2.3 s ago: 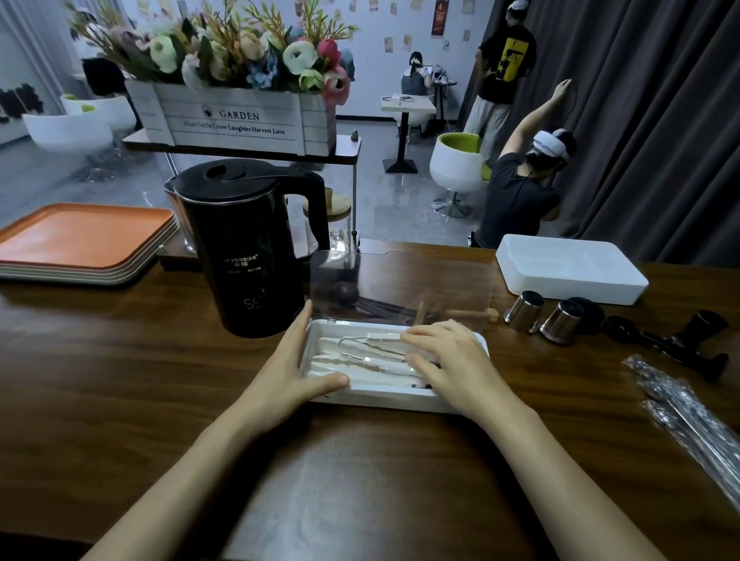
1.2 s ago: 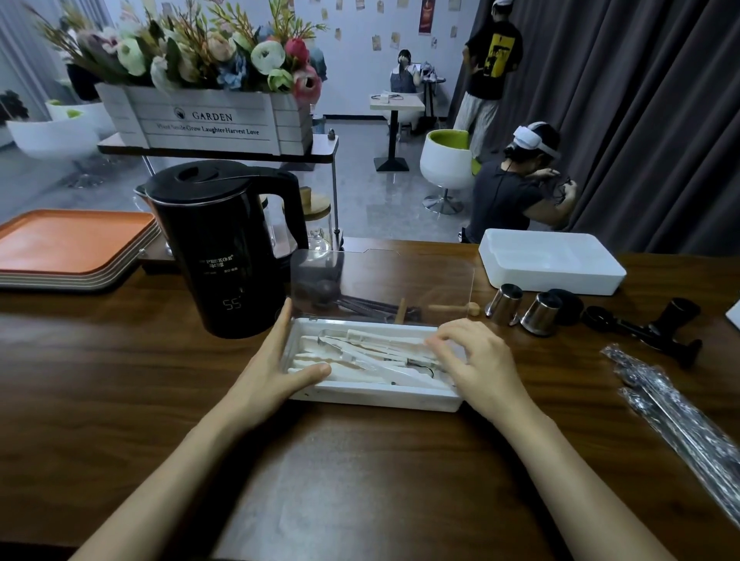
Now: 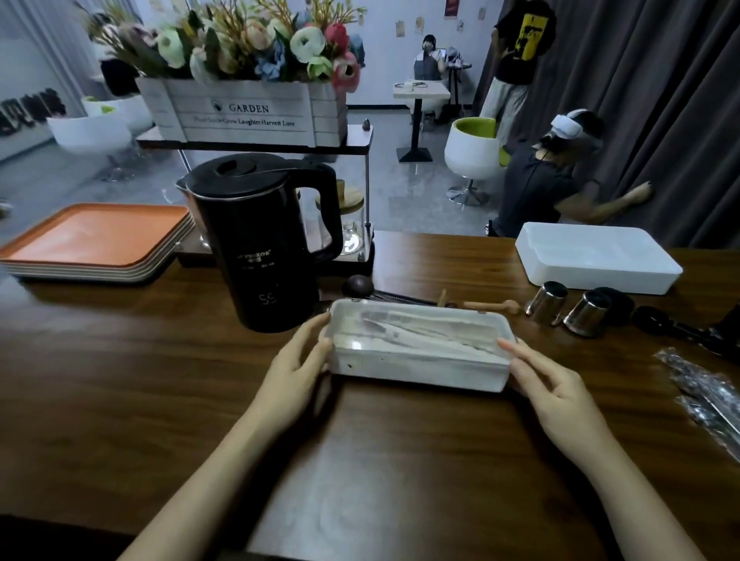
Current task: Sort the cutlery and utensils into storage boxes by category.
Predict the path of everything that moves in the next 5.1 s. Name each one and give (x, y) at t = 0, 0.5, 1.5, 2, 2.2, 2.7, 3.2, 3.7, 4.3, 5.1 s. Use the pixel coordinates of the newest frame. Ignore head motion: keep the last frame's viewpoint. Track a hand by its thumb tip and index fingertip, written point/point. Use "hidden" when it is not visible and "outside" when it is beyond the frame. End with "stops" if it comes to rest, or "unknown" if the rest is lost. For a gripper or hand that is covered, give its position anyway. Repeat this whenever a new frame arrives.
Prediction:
white lidded box of tongs: (419, 345) (418, 342) (460, 224) (455, 231) (453, 234) (448, 244) stops
left hand: (330, 337)/(334, 315) (330, 350)/(343, 321) (423, 232)/(401, 210) (416, 242)/(402, 221) (413, 249)/(399, 226) (408, 256)/(399, 235) (421, 256)/(425, 214) (609, 329)/(580, 278) outside outside
right hand: (510, 360)/(495, 339) (500, 362)/(491, 337) (503, 220)/(527, 207) (488, 229)/(516, 218) (484, 233)/(511, 222) (478, 245)/(500, 234) (476, 253)/(499, 229) (617, 311)/(622, 282) outside outside

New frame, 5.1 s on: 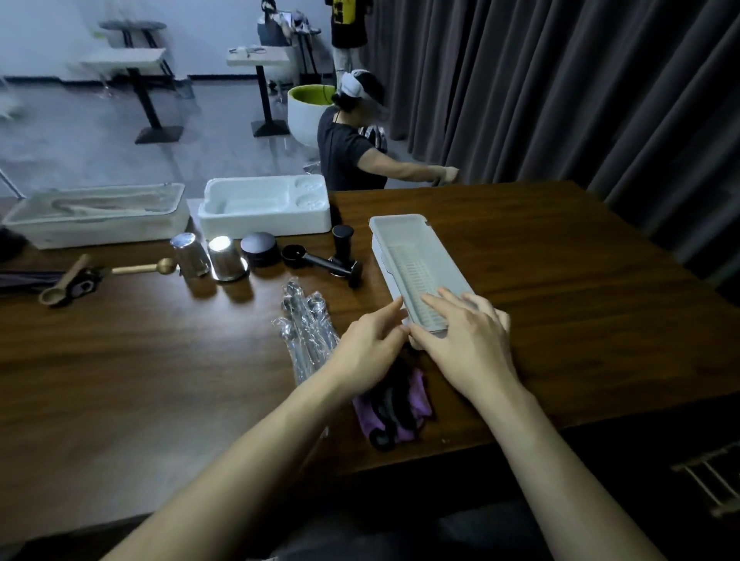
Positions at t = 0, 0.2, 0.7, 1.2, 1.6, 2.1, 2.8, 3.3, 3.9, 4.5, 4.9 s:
white lidded box with drain rack: (421, 272) (422, 281) (422, 285) (419, 286) (423, 286) (422, 288) (418, 293) stops
plastic-wrapped long spoon: hidden hidden hidden hidden hidden hidden hidden hidden (312, 345) (302, 339) (294, 346)
plastic-wrapped long spoon: hidden hidden hidden hidden hidden hidden hidden hidden hidden (310, 346) (291, 338)
left hand: (408, 325)/(408, 291) (406, 328)/(402, 295) (405, 327)/(406, 280) (402, 331)/(404, 294) (402, 335)/(402, 302) (358, 333)/(367, 313) (308, 329)/(304, 305) (325, 312)/(307, 295) (295, 319)/(316, 302) (279, 330)/(306, 301) (281, 315)/(288, 301)
right hand: (407, 320)/(422, 288) (409, 324)/(422, 295) (437, 348)/(416, 308) (437, 349)/(429, 302) (440, 326)/(465, 279) (438, 328)/(477, 290) (437, 336)/(473, 292) stops

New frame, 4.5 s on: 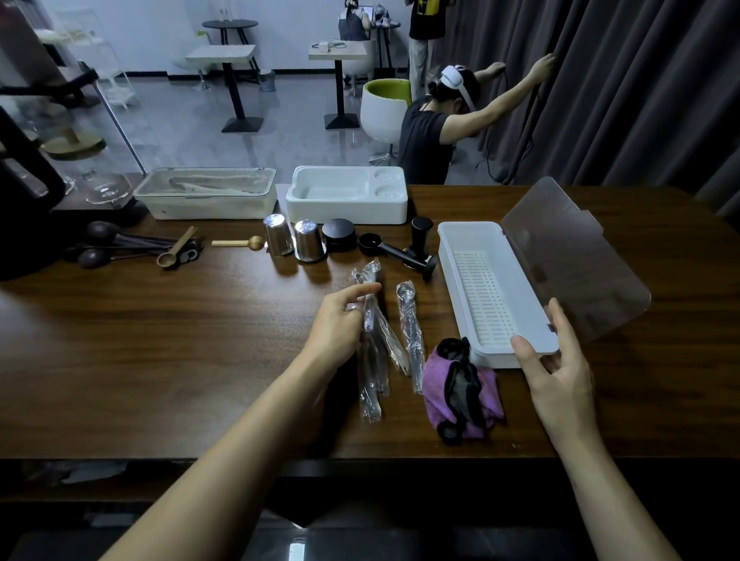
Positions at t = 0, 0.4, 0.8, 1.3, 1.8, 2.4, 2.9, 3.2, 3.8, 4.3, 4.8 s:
plastic-wrapped long spoon: (372, 324) (366, 329) (351, 299) (454, 282) (489, 296) (491, 305) stops
plastic-wrapped long spoon: (387, 330) (372, 319) (369, 320) (369, 320) (369, 320) (369, 320) (366, 334) (365, 307) (486, 293) (473, 308) (468, 307)
left hand: (353, 312)/(380, 287) (358, 297)/(364, 285) (353, 313)/(357, 298) (469, 294)/(466, 257) (500, 306)/(505, 287) (438, 303)/(441, 286) (364, 322)/(353, 306) (363, 306)/(362, 283) (479, 283)/(474, 257) (473, 290)/(474, 268) (383, 309)/(371, 290)
right hand: (516, 338)/(552, 298) (517, 337)/(553, 299) (516, 337)/(553, 299) (513, 334)/(563, 296) (514, 338)/(567, 296) (513, 342)/(559, 298) (513, 340)/(557, 295) (508, 336)/(552, 295) stops

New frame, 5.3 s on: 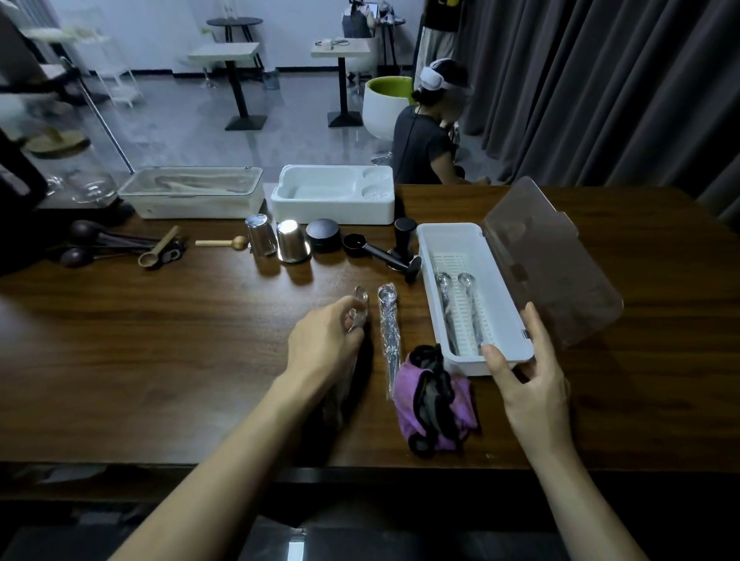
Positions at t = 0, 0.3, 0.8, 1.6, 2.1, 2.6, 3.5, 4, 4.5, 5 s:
plastic-wrapped long spoon: (354, 335) (377, 314) (461, 287) (463, 309) (458, 305) stops
plastic-wrapped long spoon: (335, 399) (335, 399) (335, 399) (335, 399) (339, 377) (342, 356) (359, 341) (462, 290) (457, 315) (450, 307)
left hand: (360, 324)/(365, 302) (375, 298)/(389, 284) (459, 273)/(464, 259) (447, 298)/(459, 289) (420, 298)/(409, 271) (344, 357)/(353, 315) (366, 337)/(363, 318) (469, 286)/(472, 275) (464, 310)/(468, 297) (455, 277)/(444, 254)
right hand: (486, 349)/(529, 303) (485, 345)/(528, 304) (488, 344)/(528, 304) (487, 349)/(532, 304) (484, 345)/(529, 303) (491, 348)/(533, 302) (452, 353)/(508, 308) (451, 356)/(524, 307) stops

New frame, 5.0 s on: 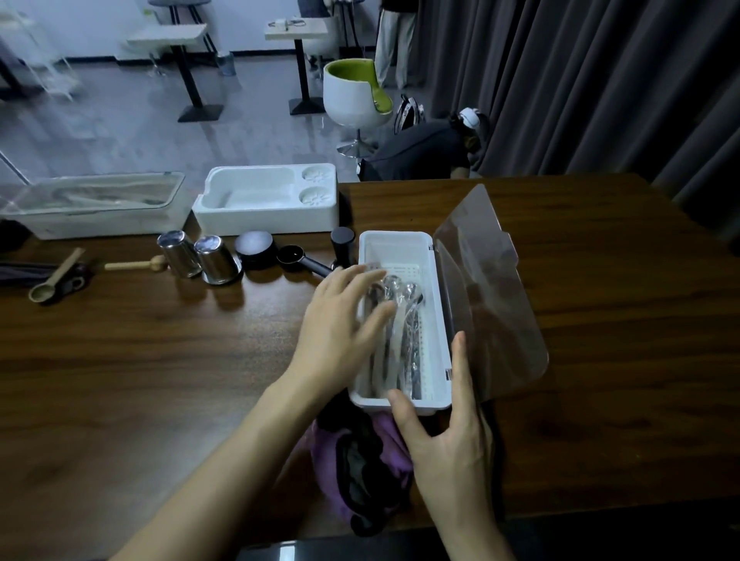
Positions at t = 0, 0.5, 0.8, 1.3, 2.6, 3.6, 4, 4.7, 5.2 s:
white lidded box with drain rack: (401, 319) (402, 320) (401, 320) (403, 320) (401, 320) (424, 309) (426, 309) (442, 313) (505, 323)
plastic-wrapped long spoon: hidden (322, 353) (310, 357) (371, 306) (382, 334) (420, 330) hidden hidden hidden
left hand: (393, 300)/(383, 270) (334, 343)/(333, 314) (331, 325)/(337, 303) (378, 269)/(387, 262) (392, 308)/(394, 290) (395, 309)/(393, 266) (402, 322)/(399, 279) (429, 334)/(377, 254) (417, 304)/(398, 253)
right hand: (386, 400)/(465, 334) (389, 405)/(461, 334) (390, 396)/(456, 334) (392, 397)/(458, 334) (390, 395)/(457, 334) (491, 357)/(563, 304) (464, 362)/(461, 324) (444, 392)/(452, 375) (575, 369)/(580, 361)

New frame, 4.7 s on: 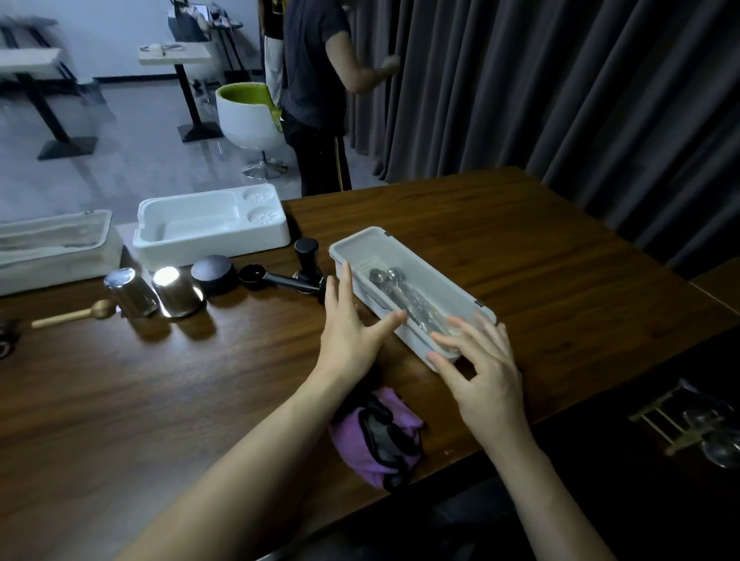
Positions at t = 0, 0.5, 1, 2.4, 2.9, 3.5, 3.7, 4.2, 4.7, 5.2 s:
white lidded box with drain rack: (407, 297) (457, 292) (433, 236) (362, 194) stops
white compartment tray: (212, 226) (212, 226) (212, 226) (212, 226) (212, 226) (212, 226) (213, 221) (214, 217) (184, 172) (187, 305)
left hand: (409, 311)/(347, 255) (391, 291)/(364, 251) (391, 244)/(360, 216) (362, 211)/(317, 185) (358, 163)/(297, 136) (189, 201)/(139, 182) (193, 216)/(148, 196) (188, 229)/(157, 205) (128, 198)/(71, 153) (112, 377)/(49, 323)
right hand: (431, 356)/(433, 342) (519, 313)/(520, 308) (484, 238)/(498, 219) (398, 185)/(415, 168) (355, 157)/(356, 139) (239, 202)/(254, 165) (236, 222)/(257, 181) (234, 226)/(260, 172) (221, 187)/(255, 146) (231, 332)/(270, 239)

